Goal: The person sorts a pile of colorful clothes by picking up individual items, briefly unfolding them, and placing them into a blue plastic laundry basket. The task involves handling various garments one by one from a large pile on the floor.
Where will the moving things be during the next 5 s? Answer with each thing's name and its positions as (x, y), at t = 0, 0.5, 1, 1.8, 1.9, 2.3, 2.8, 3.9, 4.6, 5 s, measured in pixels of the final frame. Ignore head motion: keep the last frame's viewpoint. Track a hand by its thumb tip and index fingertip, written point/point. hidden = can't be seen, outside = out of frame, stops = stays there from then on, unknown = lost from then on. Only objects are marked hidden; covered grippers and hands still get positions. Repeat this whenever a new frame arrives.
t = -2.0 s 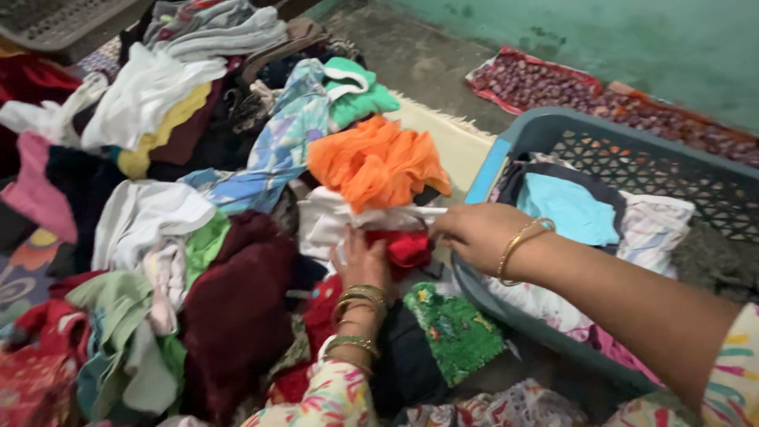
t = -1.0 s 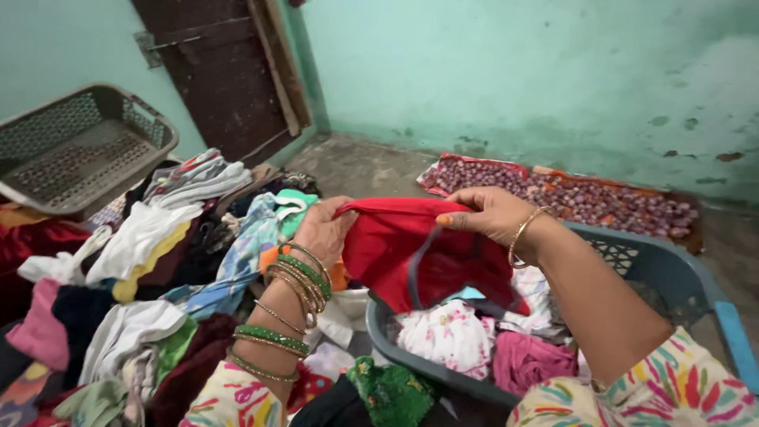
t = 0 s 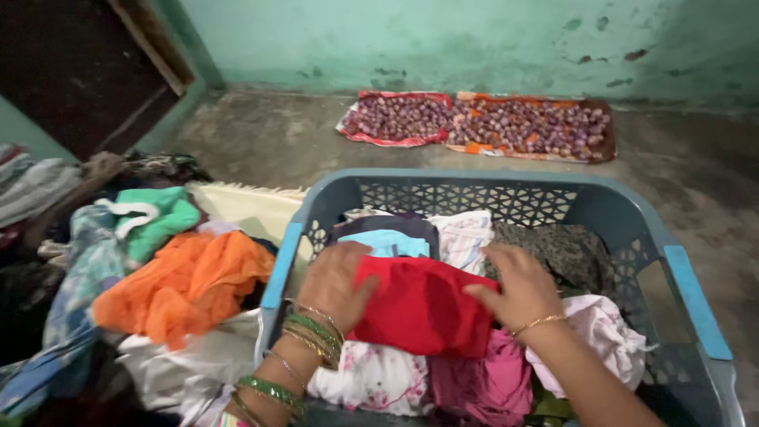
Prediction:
red underwear with grey trim: (417, 306) (420, 271) (480, 242) (436, 228) (440, 229) (445, 234) (542, 199) hidden hidden hidden
dark olive patterned garment: (557, 255) (557, 255) (557, 255) (557, 255) (512, 266) (563, 294) (566, 310) (576, 250) hidden hidden
left hand: (375, 282)/(367, 254) (411, 301)/(426, 280) (456, 263)/(449, 214) (437, 265)/(405, 233) (440, 267)/(411, 234) (444, 267)/(416, 233) (506, 222)/(532, 187) (390, 248)/(394, 243) outside/(42, 416) outside
right hand: (471, 288)/(485, 249) (471, 295)/(472, 284) (562, 293)/(554, 267) (539, 293)/(533, 291) (538, 252)/(539, 244) (506, 286)/(508, 281) (497, 295)/(503, 286) (508, 270)/(501, 259) (231, 374)/(226, 358) (46, 421)/(25, 418)

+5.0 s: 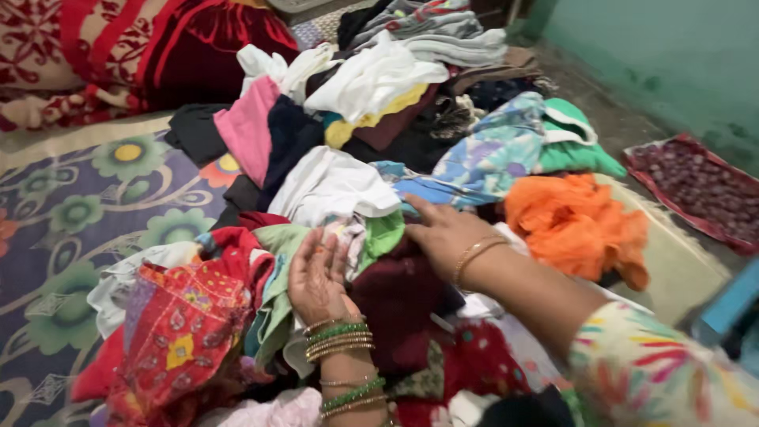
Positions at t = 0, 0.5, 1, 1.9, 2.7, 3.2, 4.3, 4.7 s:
white garment with red embroidery: (336, 190) (339, 193) (548, 244) outside outside outside outside outside
left hand: (319, 248)/(315, 233) (378, 240)/(344, 206) (479, 247)/(485, 223) outside outside outside outside outside
right hand: (429, 248)/(408, 229) (445, 229)/(418, 218) (728, 263)/(727, 226) outside outside unknown

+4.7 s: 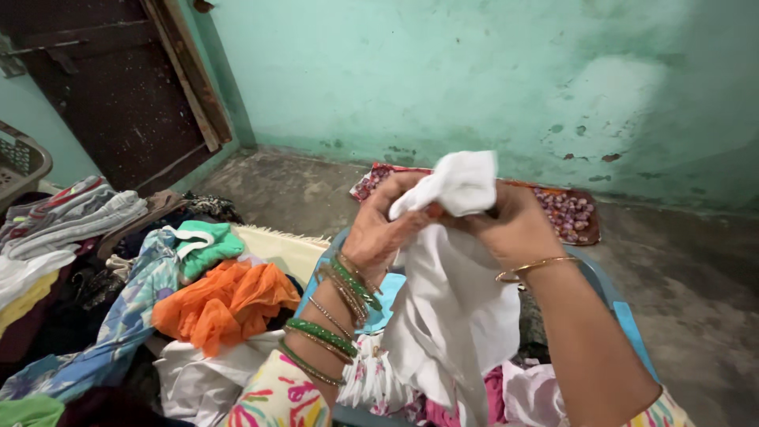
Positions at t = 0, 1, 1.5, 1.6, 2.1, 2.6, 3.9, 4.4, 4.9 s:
white garment with red embroidery: (451, 285) (480, 318) (536, 320) (532, 320) (530, 311) (528, 276) stops
orange scarf: (225, 304) (225, 304) (225, 304) (225, 304) (225, 304) (225, 304) outside outside outside
pale pink striped garment: hidden hidden hidden hidden hidden hidden (230, 296) (230, 296) (246, 280)
black garment with pink print: hidden hidden hidden hidden hidden hidden (226, 313) (273, 288) (273, 272)
left hand: (429, 216)/(427, 182) (414, 259)/(432, 264) (537, 346)/(534, 315) (531, 348)/(523, 310) (443, 338)/(433, 307) (202, 395)/(197, 378) (219, 422)/(206, 379) (234, 386)/(213, 352) (208, 381)/(208, 362)
right hand: (441, 219)/(446, 193) (503, 293)/(505, 292) (559, 323)/(559, 295) (532, 338)/(539, 301) (518, 350)/(537, 310) (319, 332)/(320, 314) (226, 295)/(228, 292) (279, 317)/(285, 297) (276, 296)/(281, 269)

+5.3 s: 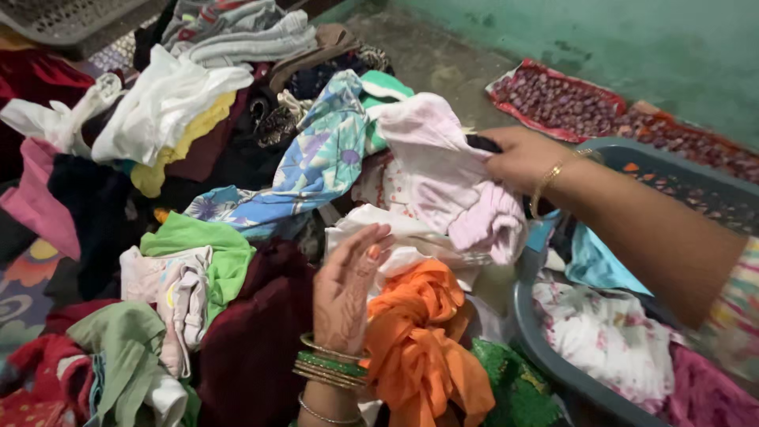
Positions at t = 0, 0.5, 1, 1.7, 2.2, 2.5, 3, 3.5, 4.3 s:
pale pink striped garment: (445, 172) (480, 235) (518, 255) outside outside outside outside outside outside
black garment with pink print: (482, 144) (560, 314) (604, 344) (690, 361) outside outside outside (676, 287) (645, 286)
dark blue shorts: hidden (552, 238) (627, 248) outside outside outside outside (597, 256) (573, 257)
left hand: (374, 253)/(372, 222) (467, 304)/(453, 254) (388, 244)/(439, 192) (744, 247)/(728, 181) outside outside outside (640, 288)/(633, 276) (572, 273)/(597, 270)
right hand: (485, 172)/(460, 159) (591, 315)/(559, 186) (655, 315)/(670, 242) (714, 291)/(690, 217) outside outside outside outside outside

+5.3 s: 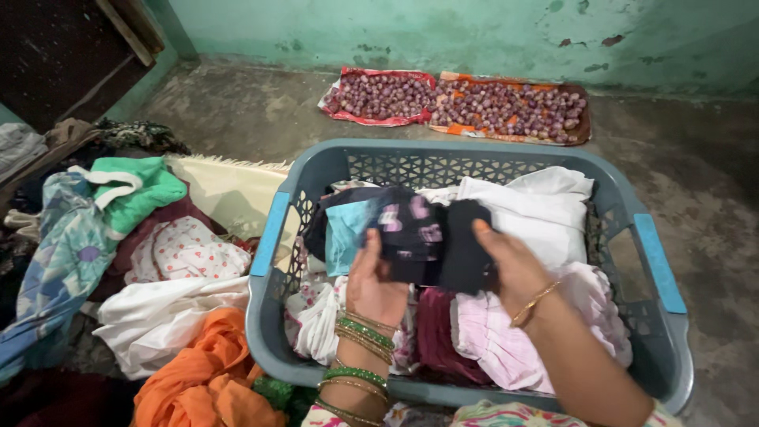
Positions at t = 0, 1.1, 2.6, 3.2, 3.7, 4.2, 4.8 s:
black garment with pink print: (433, 243) (552, 206) (530, 248) stops
dark blue shorts: (372, 216) (355, 238) (443, 356) (402, 343) stops
white garment with orange dots: (187, 253) (187, 253) (187, 253) (187, 253) (187, 253) (207, 235) (137, 236)
left hand: (371, 237)/(381, 239) (350, 250)/(323, 235) (428, 290)/(419, 272) (306, 268)/(305, 256) (146, 344)/(150, 337) (176, 339)/(179, 326) (135, 343)/(128, 326)
right hand: (481, 230)/(467, 230) (563, 215)/(566, 192) (486, 309)/(483, 282) (411, 313)/(402, 292) (227, 284)/(223, 279) (241, 262)/(260, 241) (161, 215)/(145, 176)

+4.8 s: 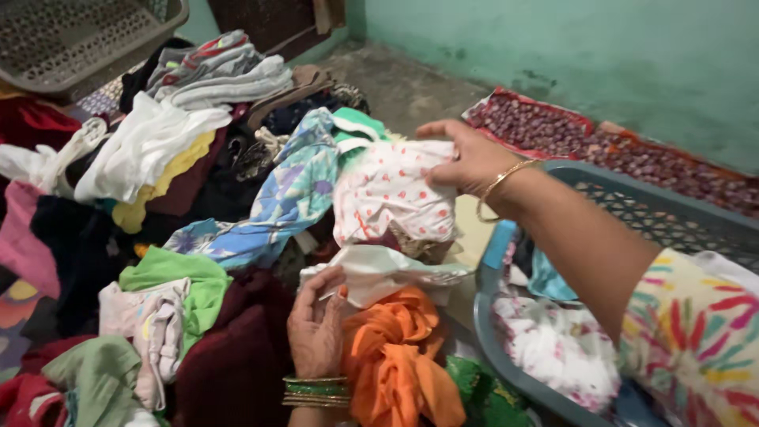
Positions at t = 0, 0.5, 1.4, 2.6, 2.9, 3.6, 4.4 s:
white garment with orange dots: (395, 192) (566, 273) (539, 342) (558, 364) stops
plain white cloth: (382, 273) (382, 273) (382, 273) (400, 329) (402, 336) stops
red patterned fringed scarf: (415, 247) (415, 247) (415, 247) (415, 247) (415, 247) (357, 241) (582, 227)
left hand: (343, 290)/(335, 269) (466, 306)/(437, 249) (505, 351)/(503, 341) (405, 349)/(391, 342) (346, 276)/(315, 264) (339, 209)/(331, 192) (545, 183)/(528, 169)
right hand: (428, 181)/(416, 138) (647, 270)/(621, 225) (552, 395)/(533, 328) (445, 283)/(444, 284) (447, 283)/(448, 287) (446, 256)/(438, 227) (637, 284)/(608, 234)

